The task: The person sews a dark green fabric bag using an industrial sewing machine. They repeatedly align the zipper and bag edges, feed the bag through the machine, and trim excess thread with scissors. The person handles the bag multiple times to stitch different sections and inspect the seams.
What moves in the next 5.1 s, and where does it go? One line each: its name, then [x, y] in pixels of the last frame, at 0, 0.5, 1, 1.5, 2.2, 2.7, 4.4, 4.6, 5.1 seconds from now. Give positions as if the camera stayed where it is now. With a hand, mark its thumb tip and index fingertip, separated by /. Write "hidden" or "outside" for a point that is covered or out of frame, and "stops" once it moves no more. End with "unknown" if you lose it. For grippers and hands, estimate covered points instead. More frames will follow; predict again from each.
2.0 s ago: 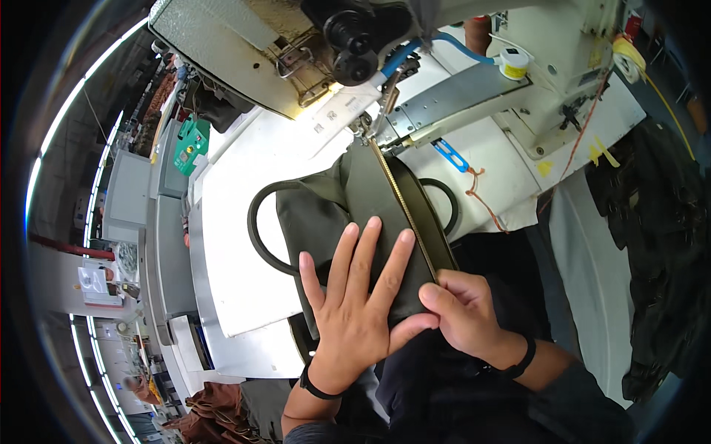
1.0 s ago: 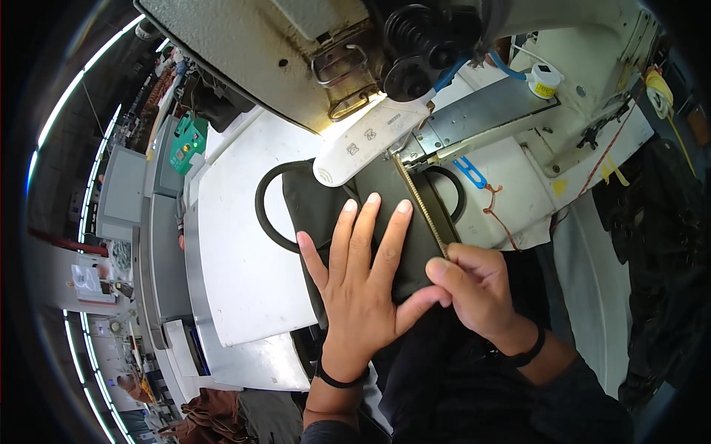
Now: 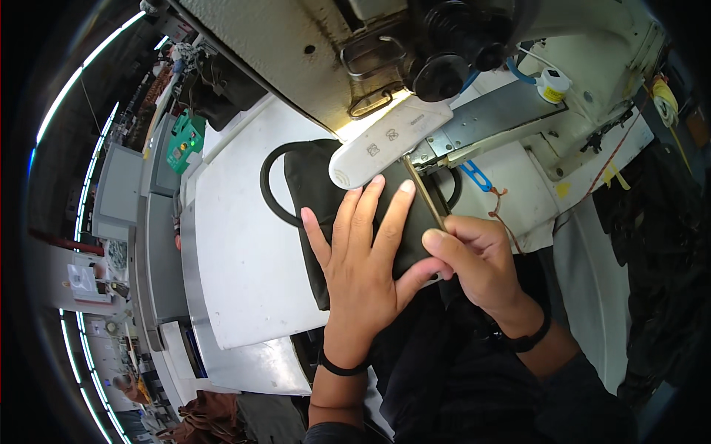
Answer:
dark green fabric bag: [355, 209] [336, 185] [323, 180] [332, 182] [325, 178] [319, 185] [338, 199] [391, 248] [372, 271]
left hand: [445, 260]/[397, 189] [429, 214]/[374, 158] [410, 197]/[378, 159] [392, 194]/[394, 177] [385, 181]/[389, 169] [384, 175]/[388, 166] [347, 256]/[332, 236] [395, 291]/[347, 279] [381, 166]/[381, 164]
right hand: [428, 237]/[441, 266] [413, 188]/[425, 220] [412, 164]/[413, 189] [416, 177]/[406, 190] [410, 165]/[400, 180] [410, 138]/[405, 148] [409, 137]/[402, 143] [415, 134]/[408, 142] [407, 139]/[424, 165]

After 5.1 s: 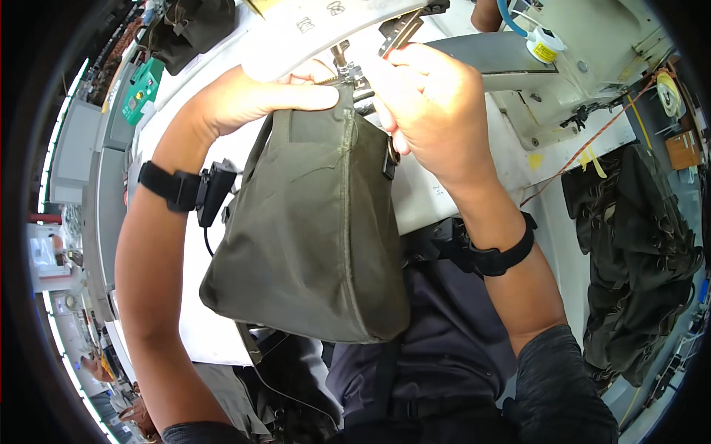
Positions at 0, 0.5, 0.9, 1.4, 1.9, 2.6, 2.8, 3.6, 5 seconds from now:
dark green fabric bag: [311, 222] [328, 224] [333, 227] [336, 229] [336, 230] [341, 229] [341, 228] [340, 229] [351, 233]
left hand: [332, 98]/[333, 98] [331, 93]/[350, 91] [343, 94]/[356, 77] [343, 103]/[357, 81] [335, 91]/[347, 81] [331, 93]/[349, 91] [331, 94]/[349, 92] [325, 101]/[334, 77] [339, 127]/[333, 114]
right hand: [366, 63]/[383, 96] [418, 65]/[403, 60] unknown

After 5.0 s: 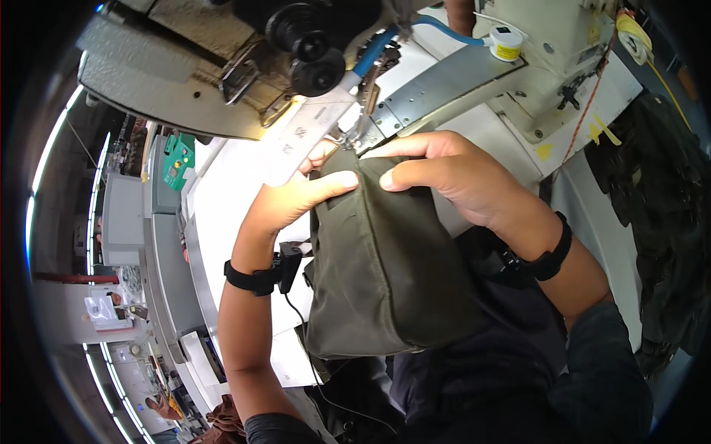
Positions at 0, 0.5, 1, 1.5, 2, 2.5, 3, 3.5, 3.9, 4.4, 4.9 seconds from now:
dark green fabric bag: [380, 261] [378, 255] [387, 244] [389, 242] [385, 243] [358, 233] [316, 191] [301, 202] [301, 192] [305, 203] [303, 179]
left hand: [353, 177]/[347, 165] [358, 165]/[345, 154] [367, 173]/[347, 106] [368, 175]/[351, 100] [365, 168]/[348, 95] [347, 167]/[335, 122] [310, 241]/[318, 178] [371, 215]/[352, 160] [368, 214]/[352, 161] [369, 219]/[356, 160] [359, 212]/[360, 162]
right hand: [388, 183]/[361, 166] [386, 173]/[368, 165] [392, 139]/[389, 117] [380, 138]/[381, 125] [380, 130]/[386, 128] [387, 149]/[399, 144] [368, 186]/[365, 184] [376, 158]/[382, 191] [366, 145]/[386, 187] [382, 166]/[366, 177] unknown

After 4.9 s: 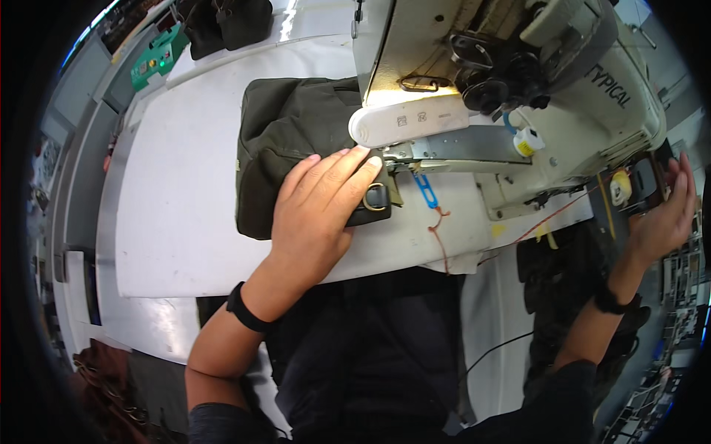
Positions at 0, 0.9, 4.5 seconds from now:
dark green fabric bag: [302, 150] [291, 151] [285, 165]

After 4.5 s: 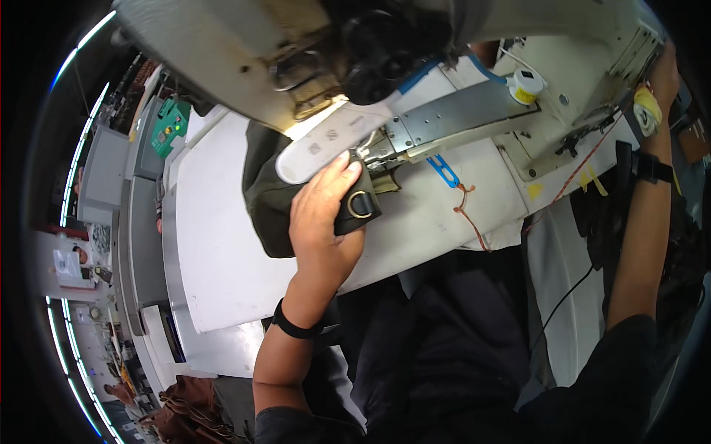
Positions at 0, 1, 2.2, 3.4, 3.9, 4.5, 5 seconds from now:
dark green fabric bag: [291, 194] [298, 186] [306, 209] [300, 197] [301, 195] [304, 189] [294, 180]
left hand: [357, 206]/[359, 166] [353, 202]/[355, 161] [377, 216]/[357, 176] [367, 189]/[342, 166] [368, 185]/[358, 185] [356, 176]/[350, 176] [349, 158]/[343, 154]

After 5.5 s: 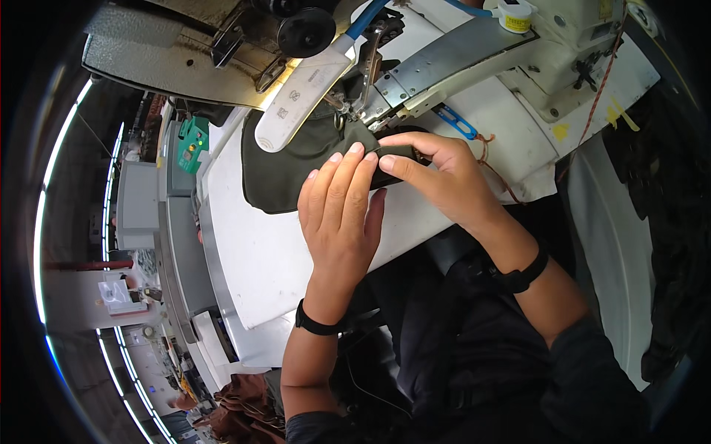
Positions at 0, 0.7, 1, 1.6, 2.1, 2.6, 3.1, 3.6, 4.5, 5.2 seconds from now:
dark green fabric bag: [306, 161] [303, 164] [300, 156] [292, 149] [293, 146] [293, 140] [293, 138] [292, 134] [292, 136] [360, 138]
left hand: [374, 187]/[371, 154] [371, 181]/[361, 133] [354, 169]/[356, 134] [358, 169]/[361, 130] [351, 170]/[358, 133] [359, 170]/[355, 130] [354, 169]/[354, 132] [355, 165]/[355, 130] [363, 177]/[353, 130] [389, 177]/[351, 124]
right hand: [387, 162]/[378, 148] [383, 139]/[372, 149] [383, 125]/[396, 151] [388, 110]/[401, 109] [404, 103]/[387, 87] [386, 109]/[394, 92] [386, 105]/[394, 95] [387, 100]/[390, 92] [385, 100]/[390, 89] [387, 128]/[384, 117]

